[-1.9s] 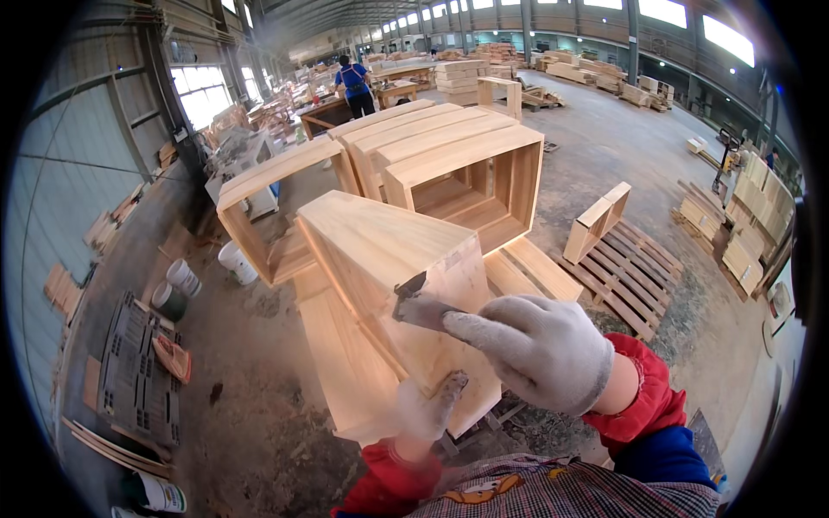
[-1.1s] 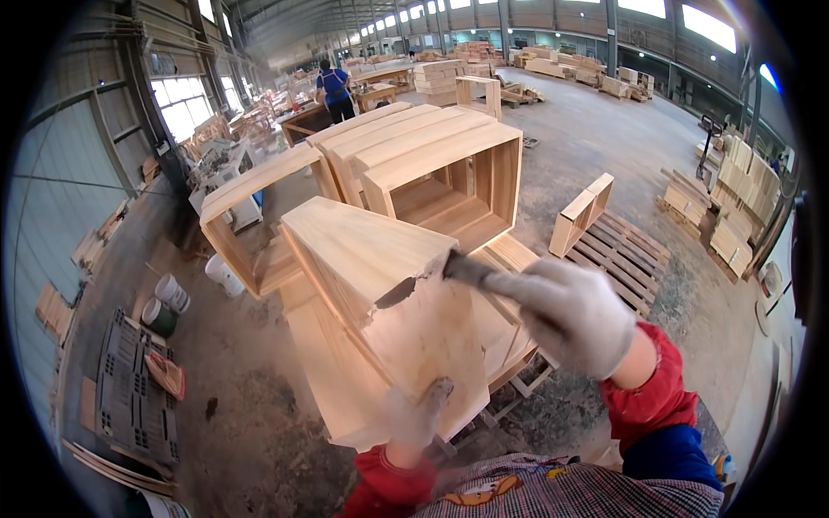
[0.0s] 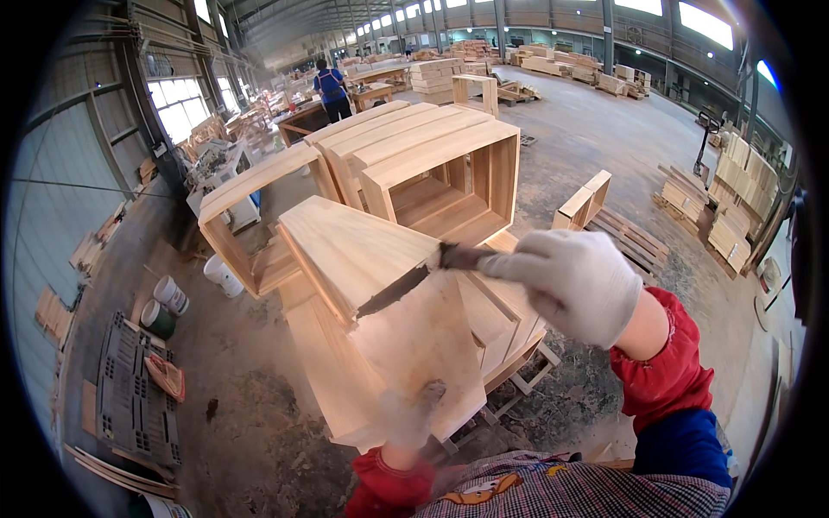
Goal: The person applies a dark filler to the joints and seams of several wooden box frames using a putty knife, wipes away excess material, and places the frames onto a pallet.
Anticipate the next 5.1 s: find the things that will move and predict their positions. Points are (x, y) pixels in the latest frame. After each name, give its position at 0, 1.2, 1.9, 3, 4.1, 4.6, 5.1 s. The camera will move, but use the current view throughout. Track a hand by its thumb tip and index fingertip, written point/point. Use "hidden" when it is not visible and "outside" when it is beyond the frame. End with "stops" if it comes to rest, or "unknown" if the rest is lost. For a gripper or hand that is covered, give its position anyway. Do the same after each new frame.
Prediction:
wooden box frame: (386, 308) (379, 312) (382, 314) (380, 313) (376, 304) (385, 324) (361, 255)
putty knife: (473, 259) (455, 277) (461, 264) (471, 283) (408, 317) (511, 266) (433, 312)
left hand: (429, 387)/(426, 375) (418, 393)/(415, 381) (425, 399)/(426, 392) (423, 403)/(425, 399) (432, 395)/(436, 383) (408, 393)/(394, 367) (329, 324)/(319, 293)
right hand: (546, 288)/(499, 263) (528, 303)/(482, 282) (506, 305)/(471, 269) (525, 325)/(485, 288) (470, 342)/(437, 323) (536, 315)/(521, 256) (431, 340)/(434, 305)

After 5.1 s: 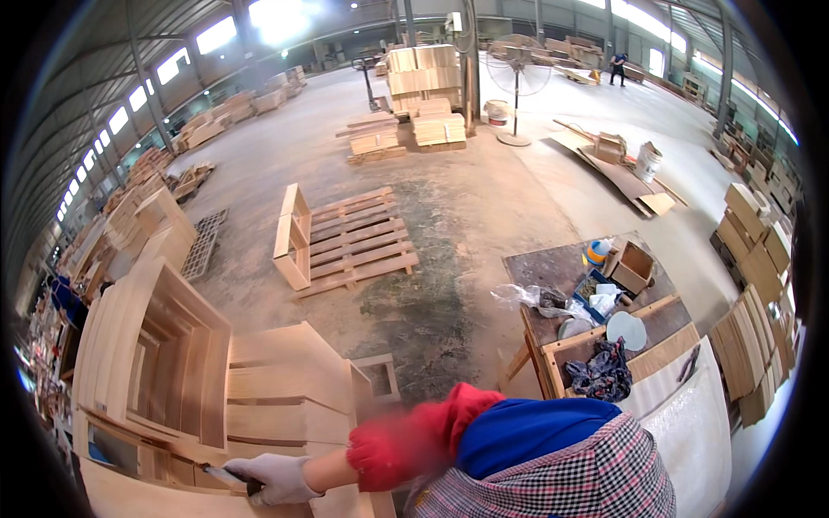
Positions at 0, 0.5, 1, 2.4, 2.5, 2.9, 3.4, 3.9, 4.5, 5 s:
wooden box frame: (162, 490) (178, 507) (163, 502) stops
putty knife: (233, 479) (203, 462) outside outside outside outside outside (276, 517) (293, 505) (284, 517)
left hand: outside outside outside/(192, 516) outside/(185, 508) outside/(183, 507) outside/(191, 509) outside/(184, 513) outside outside/(184, 512) outside/(187, 511)
right hand: (255, 498)/(230, 473) (227, 481)/(207, 460) outside outside outside outside (329, 516)/outside (315, 500)/(274, 510) (301, 497)/(286, 498) (319, 508)/(282, 510)

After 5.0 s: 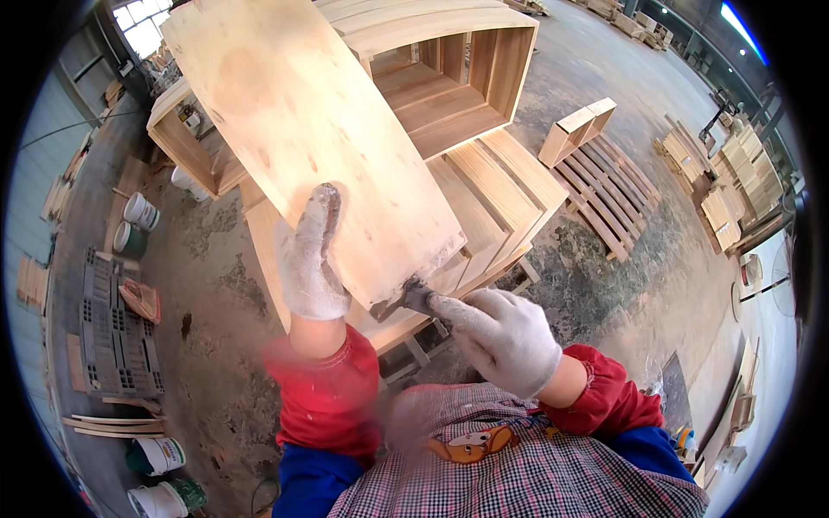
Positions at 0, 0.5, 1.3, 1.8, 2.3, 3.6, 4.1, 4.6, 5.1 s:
wooden box frame: (315, 149) (312, 152) (311, 148) (309, 148) (302, 149) (295, 148) (295, 146) (288, 143) (297, 143)
putty knife: (425, 302) (423, 306) (445, 289) (416, 302) (468, 273) (459, 275) (462, 259) (442, 286) (414, 300)
left hand: (307, 207)/(319, 180) (311, 206)/(320, 183) (289, 208)/(297, 185) (297, 212)/(311, 184) (286, 221)/(296, 191) (306, 243)/(291, 198) (304, 243)/(285, 201) (289, 237)/(280, 196) (324, 245)/(283, 199)
right hand: (467, 332)/(442, 297) (464, 355)/(439, 310) (461, 322)/(448, 291) (482, 313)/(434, 297) (514, 298)/(488, 267) (482, 309)/(468, 275) (482, 295)/(469, 260) (460, 316)/(449, 284) (467, 319)/(428, 291)

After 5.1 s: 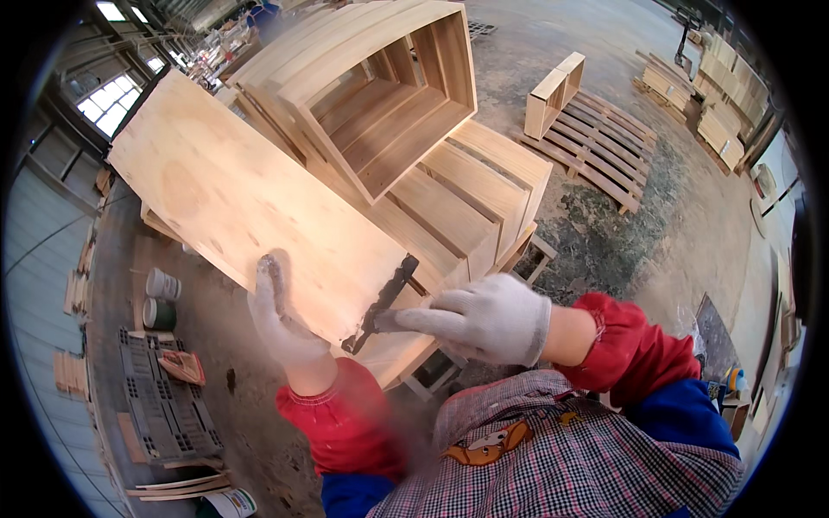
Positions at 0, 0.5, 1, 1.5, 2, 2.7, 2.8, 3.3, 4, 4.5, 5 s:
wooden box frame: (255, 211) (254, 212) (254, 217) (257, 217) (262, 212) (266, 216) (280, 223) (296, 280) (297, 322) (349, 277) (341, 265)
putty knife: (395, 321) (423, 290) (442, 258) (433, 282) (420, 311) (466, 243) (456, 209) (428, 183) (421, 217) (513, 195) (506, 206)
left hand: (305, 291)/(259, 262) (286, 293)/(263, 260) (304, 295)/(258, 268) (278, 288)/(266, 257) (257, 278)/(266, 250) (309, 289)/(293, 265) (323, 289)/(303, 265) (328, 335)/(310, 310) (273, 443)/(276, 431) (276, 405)/(283, 394) (212, 395)/(186, 374)
right hand: (454, 326)/(404, 311) (482, 296)/(437, 288) (500, 273)/(458, 257) (488, 307)/(443, 281) (484, 328)/(439, 309) (516, 245)/(474, 229) (508, 231)/(463, 204) (471, 223)/(431, 169) (415, 210)/(407, 200) (491, 188)/(493, 193) (485, 203)/(488, 208)

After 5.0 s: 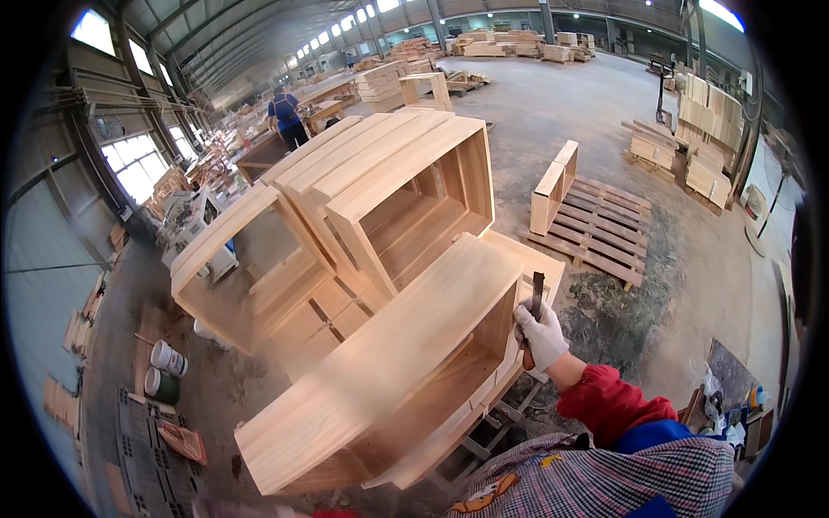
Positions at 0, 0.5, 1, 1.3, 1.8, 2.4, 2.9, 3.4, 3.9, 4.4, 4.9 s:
wooden box frame: (402, 369) (389, 351) (376, 342) (377, 338) (373, 339) (372, 338) (377, 338) (384, 341) (385, 340) (379, 339) (363, 343)
putty knife: (534, 308) (552, 336) (472, 246) (463, 245) (460, 244) (454, 235) (514, 358) (507, 363) (507, 362) (514, 359) (519, 356)
left hand: (266, 481)/(234, 458) (357, 378)/(330, 331) (301, 341)/(299, 304) (297, 339)/(299, 305) (299, 343)/(291, 305) (293, 340)/(295, 302) (284, 316)/(275, 291) (278, 308)/(271, 287) (279, 308)/(270, 288) (290, 305)/(281, 283) (308, 305)/(295, 286)
right hand: (516, 307)/(518, 311) (548, 318)/(545, 314) (494, 276)/(478, 249) (482, 269)/(466, 245) (485, 265)/(467, 244) (484, 260)/(463, 241) (528, 370)/(513, 355) (518, 378)/(508, 360) (516, 379)/(509, 363) (527, 375)/(515, 359) (533, 368)/(521, 354)

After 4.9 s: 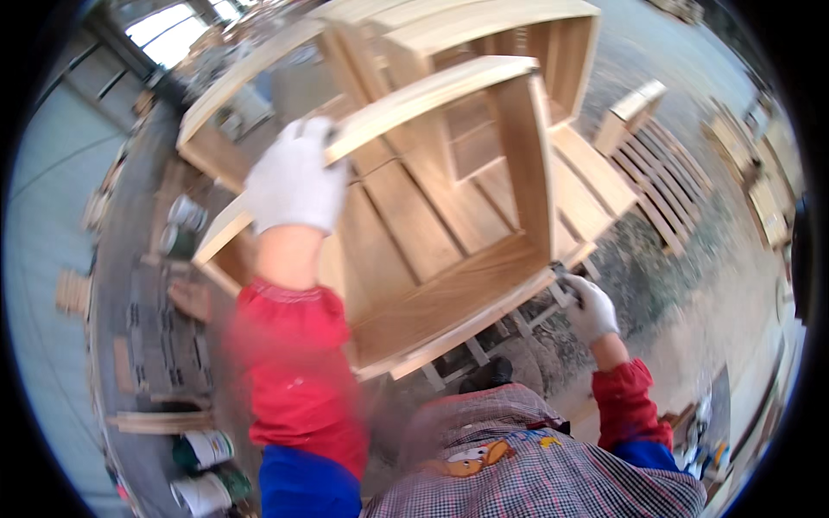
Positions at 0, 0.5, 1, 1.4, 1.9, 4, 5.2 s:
wooden box frame: (402, 214) (354, 252) (337, 259) (341, 263) (339, 265) (358, 259) (366, 276)
putty knife: (565, 277) (544, 289) (266, 295) (259, 288) (254, 294) (383, 373) (395, 380)
left hand: (339, 153)/(325, 127) (259, 202)/(283, 175) (280, 178)/(304, 166) (286, 178)/(312, 167) (289, 176)/(314, 166) (262, 172)/(285, 157) (263, 194)/(295, 187)
right hand: (575, 297)/(567, 276) (547, 315)/(540, 284) (298, 342)/(267, 302) (287, 331)/(260, 297) (284, 340)/(257, 306) (389, 390)/(385, 371) (399, 401)/(395, 380)

